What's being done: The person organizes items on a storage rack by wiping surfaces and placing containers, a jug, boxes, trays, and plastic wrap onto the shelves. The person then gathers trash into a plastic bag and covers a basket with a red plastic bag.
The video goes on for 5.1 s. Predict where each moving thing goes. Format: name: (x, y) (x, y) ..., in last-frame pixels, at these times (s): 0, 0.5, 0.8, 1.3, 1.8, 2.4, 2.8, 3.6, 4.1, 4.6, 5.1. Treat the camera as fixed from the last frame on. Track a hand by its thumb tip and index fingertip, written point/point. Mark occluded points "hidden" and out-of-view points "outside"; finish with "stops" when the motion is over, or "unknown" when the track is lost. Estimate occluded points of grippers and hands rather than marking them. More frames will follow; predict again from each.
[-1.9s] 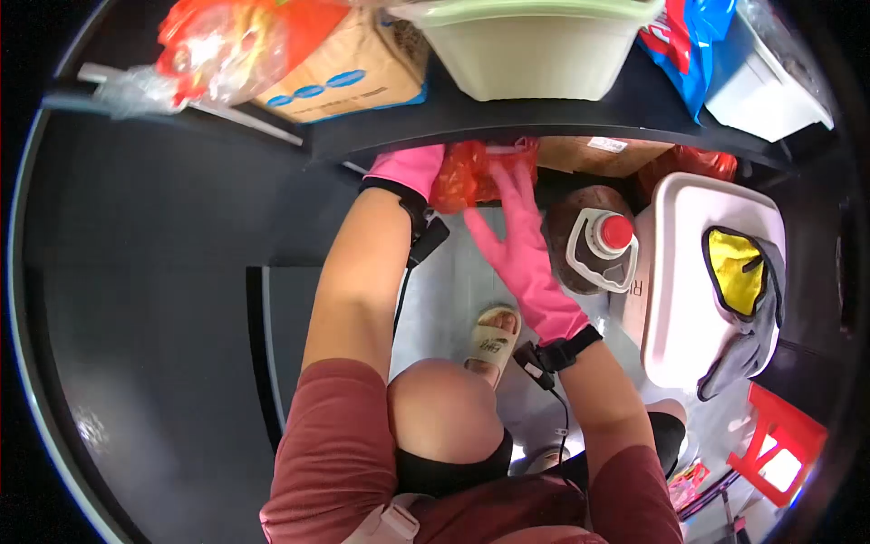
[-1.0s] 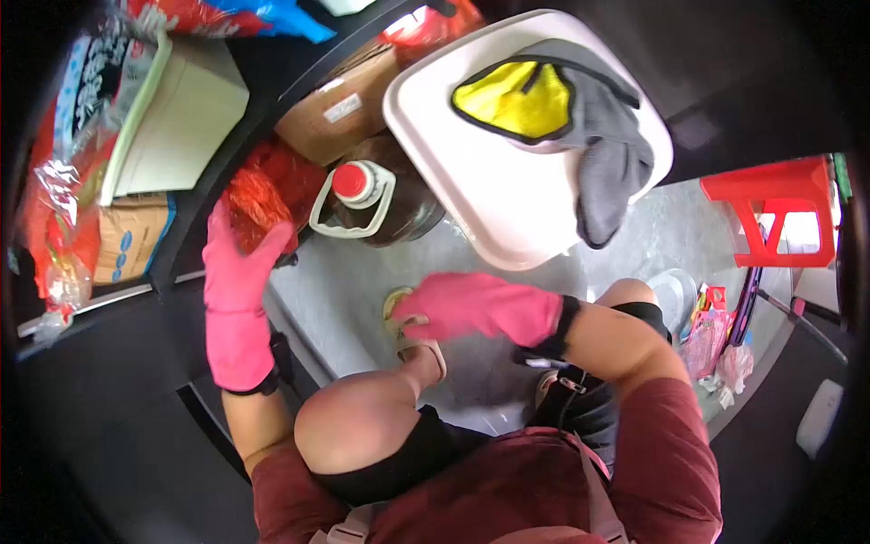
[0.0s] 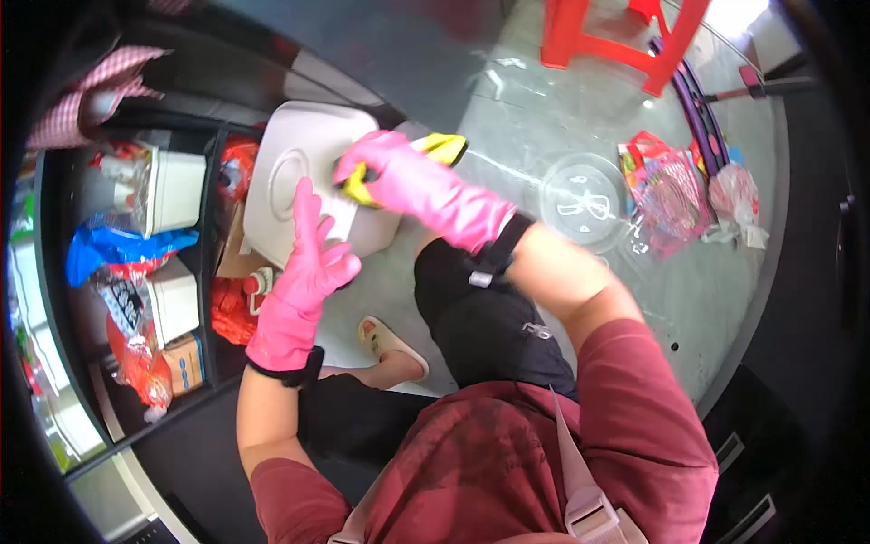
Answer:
grey and yellow cloth: (394, 160) (316, 157) (340, 158) (317, 117) stops
pink lattice tray: (669, 200) (669, 200) (677, 190) (632, 132) stops
clear rectangular plastic lid: hidden (691, 192) (658, 224) (629, 219) stops
white plastic bag with red print: (734, 199) (734, 199) (734, 199) (734, 199) (747, 162) (695, 172) (701, 157) (678, 221) (689, 169) (683, 166) (702, 143)
left hand: (352, 250)/(308, 184) (306, 123)/(265, 124) (359, 143)/(330, 138) (568, 99)/(568, 86) (646, 157)/(643, 101) (654, 78)/(655, 78) (660, 111)/(667, 115) (636, 105)/(633, 98) (704, 101)/(719, 86) (675, 29)/(683, 8) outside/(685, 30)
right hand: (360, 184)/(341, 173) (653, 198)/(668, 182) (662, 235)/(672, 246) (685, 233)/(700, 223) (803, 202)/(799, 189) (771, 264)/(772, 260) (718, 181)/(739, 174) (738, 318)/(742, 303) (739, 167)/(732, 162) (720, 188)/(720, 183) (728, 155)/(728, 151)

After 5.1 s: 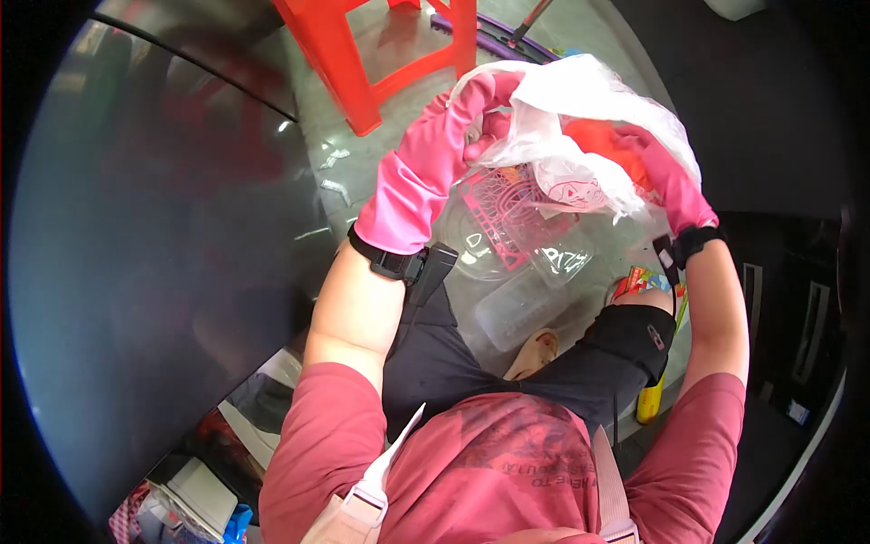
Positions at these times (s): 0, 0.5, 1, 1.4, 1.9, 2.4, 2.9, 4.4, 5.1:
pink lattice tray: (514, 215) (514, 215) (514, 215) (514, 215) (514, 215) (514, 215) (548, 214) (539, 145) (546, 148)
clear rectangular plastic lid: (551, 242) (551, 242) (551, 242) (551, 242) (551, 242) (548, 221) (592, 238) hidden hidden
white plastic bag with red print: (587, 139) (576, 174) (585, 171) (600, 155) (584, 114) (571, 87) (545, 76) (544, 133) (556, 141)
round clear plastic lid: (487, 242) (487, 242) (487, 242) (487, 242) (487, 242) (487, 242) (487, 242) (484, 231) (549, 331)
left hand: (486, 64)/(532, 75) (507, 85)/(519, 92) (524, 84)/(523, 86) (509, 90)/(522, 82) (542, 100)/(542, 84) (522, 100)/(518, 77) (488, 106)/(493, 97) (495, 104)/(507, 92) (506, 113)/(515, 96)
right hand: (622, 136)/(616, 124) (593, 207)/(586, 215) (627, 189)/(624, 185) (655, 139)/(646, 128) (566, 238)/(571, 206) (559, 198)/(560, 192) (608, 205)/(595, 198) (526, 223)/(536, 211) (546, 281)/(528, 273)

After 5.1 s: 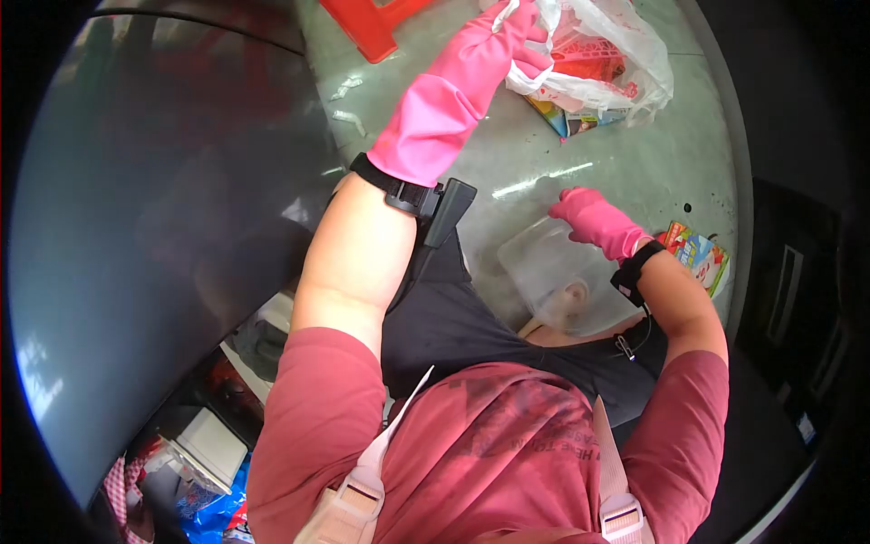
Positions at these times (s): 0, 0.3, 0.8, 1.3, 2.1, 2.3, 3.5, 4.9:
pink lattice tray: (589, 61) (575, 62) (598, 54) (616, 26) hidden hidden (670, 95) hidden
white plastic bag with red print: (598, 57) (583, 57) (588, 53) (593, 41) (560, 34) (552, 49) (571, 79) (571, 79)
round clear plastic lid: (578, 279) (547, 242) (580, 216) (584, 219) (609, 43) (609, 78) (645, 98) hidden
frosted rectangular plastic tray: (546, 261) (520, 222) (540, 197) (565, 186) hidden hidden hidden hidden
yellow roll of plastic wrap: hidden hidden hidden hidden (725, 331) (725, 331) (749, 318) outside
left hand: (535, 16)/(545, 4) (533, 17)/(543, 7) (541, 37)/(542, 5) (537, 13)/outside (622, 118)/(640, 106) (624, 79)/(627, 52) (621, 89)/(591, 52) outside
right hand: (577, 223)/(558, 212) (562, 194)/(545, 174) (562, 180)/(546, 144) (610, 157)/(614, 153) (625, 39)/(612, 50) (607, 52)/(622, 38) (759, 335)/(758, 340) outside

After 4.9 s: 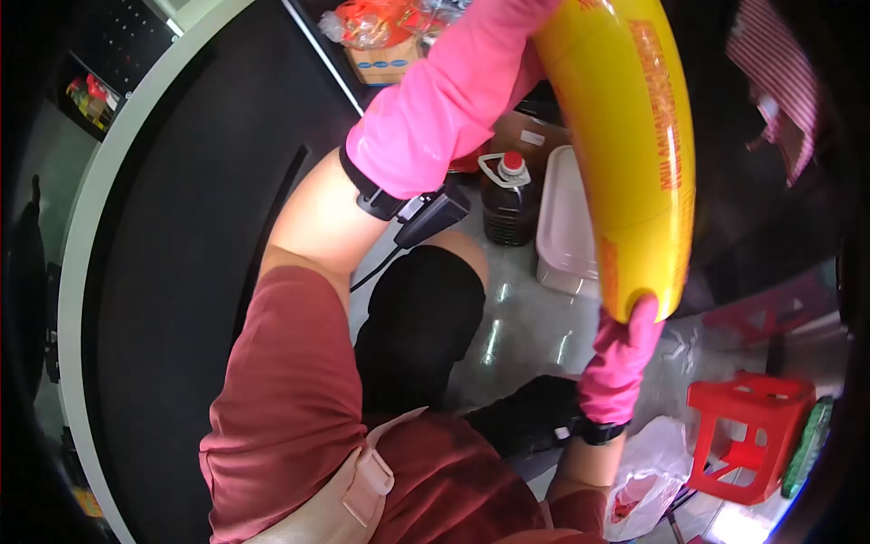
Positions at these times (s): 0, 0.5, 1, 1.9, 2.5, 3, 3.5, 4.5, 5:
yellow roll of plastic wrap: (629, 143) (448, 189) (401, 183) (514, 138) (521, 146) (564, 155) (570, 143) (664, 151) (666, 121)
blue and red food bag: (575, 30) (575, 30) (575, 30) (575, 30) (575, 30) (575, 30) outside outside outside
white bin of packaged food: (616, 65) (616, 65) (616, 65) (616, 65) (616, 65) (616, 65) (616, 65) (616, 65) (577, 61)
left hand: outside (419, 187)/(446, 176) (399, 182)/(419, 182) (510, 125)/(520, 157) (545, 131)/(535, 111) (547, 64)/(523, 65) (554, 23)/(545, 17) (602, 54)/(600, 25) (566, 52)/(547, 34)
right hand: (657, 300)/(665, 252) (511, 272)/(494, 261) (430, 243)/(442, 242) (521, 256)/(521, 246) (502, 227)/(542, 207) (578, 242)/(585, 225) (593, 232)/(606, 212) (667, 237)/(678, 225) (674, 190)/(691, 163)

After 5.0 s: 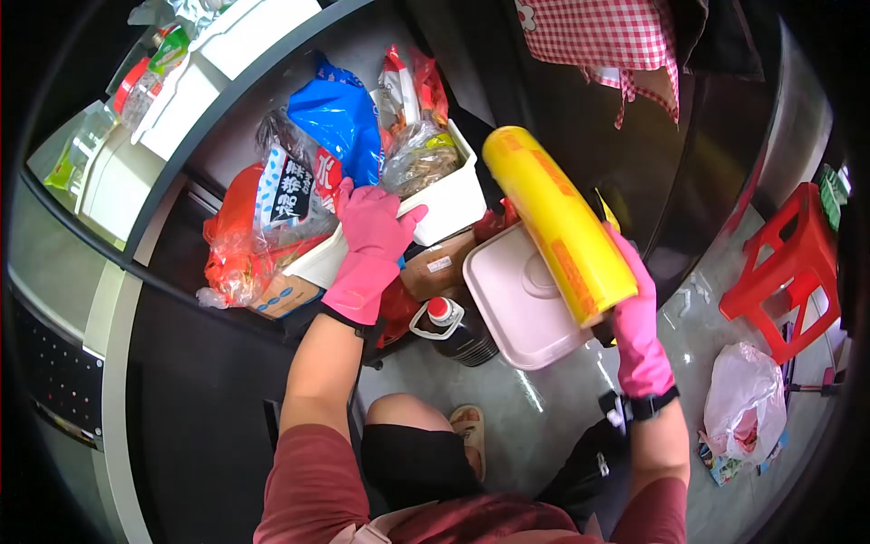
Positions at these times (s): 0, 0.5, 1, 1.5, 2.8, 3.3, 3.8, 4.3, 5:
white plastic bag with red print: (744, 401) (744, 401) (744, 401) (744, 401) (744, 401) (744, 401) (744, 401) (744, 401) (745, 354)
yellow roll of plastic wrap: (560, 224) (485, 149) (483, 142) (556, 214) (446, 220) (434, 192) (430, 162) stops
blue and red food bag: (336, 129) (336, 129) (336, 129) (336, 129) (331, 138) (383, 126) stops
white bin of packaged food: (435, 184) (432, 182) (431, 169) (446, 162) (482, 126) stops
left hand: (420, 208)/(392, 201) (418, 201)/(389, 197) (419, 186)/(393, 185) (420, 183)/(412, 177) (314, 163)/(300, 148) (430, 228)/(428, 203) (529, 257)/(538, 223) (719, 369)/(707, 332) (777, 260)/(780, 262)
right hand: (607, 269)/(606, 226) (516, 163)/(510, 136) (513, 151)/(520, 153) (595, 274)/(578, 274) (469, 269)/(466, 259) (456, 260)/(466, 225) (673, 353)/(670, 341) (747, 435)/(758, 432) (727, 455)/(729, 469)

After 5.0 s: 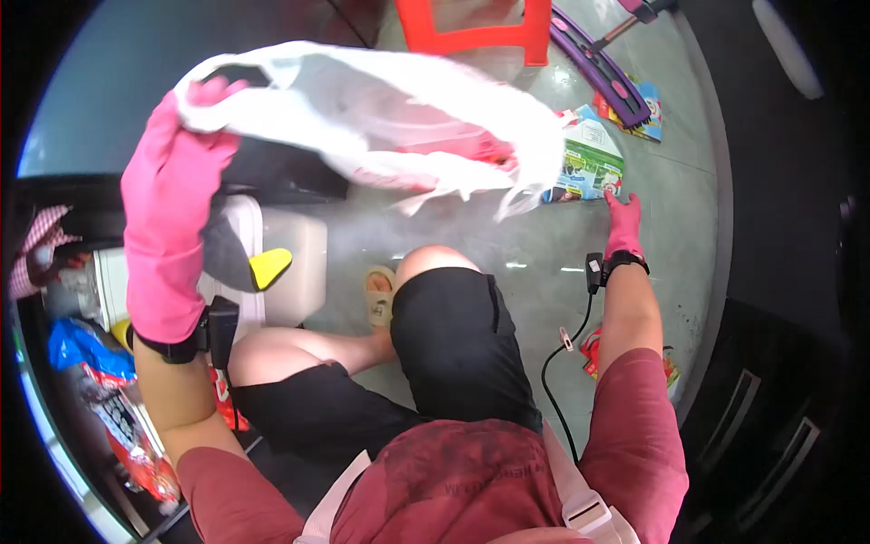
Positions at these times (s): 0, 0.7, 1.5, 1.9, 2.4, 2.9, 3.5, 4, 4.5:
pink lattice tray: (469, 147) (443, 160) hidden hidden hidden hidden hidden hidden hidden
white plastic bag with red print: (415, 129) (404, 153) (439, 201) stops
colorful gift bag with red handles: (585, 160) (592, 134) (569, 92) (570, 98) (539, 95) (475, 54) (561, 85) (461, 26) (476, 14)
colorful gift bag with red handles: (598, 354) (598, 354) (598, 354) (646, 353) (724, 229) (503, 29) (506, 62) (516, 60) (519, 16)
colorful gift bag with red handles: (636, 112) (636, 112) (636, 112) (636, 112) (636, 112) (636, 112) (686, 144) (768, 182) (599, 15)
left hand: (167, 113)/(199, 80) (281, 80)/(256, 46) (558, 110)/(557, 100) (532, 104)/(530, 88) (527, 87)/(525, 81) (521, 62)/(525, 65) (503, 53)/(508, 47) (510, 51)/(521, 46) (513, 14)/(529, 12)
right hand: (606, 186)/(632, 190) (603, 170)/(607, 160) (646, 289)/(664, 298) (618, 347)/(625, 370) (684, 242)/(698, 233) (508, 59)/(503, 49) (697, 159)/(710, 171) (768, 203)/(772, 213) (611, 61)/(617, 34)

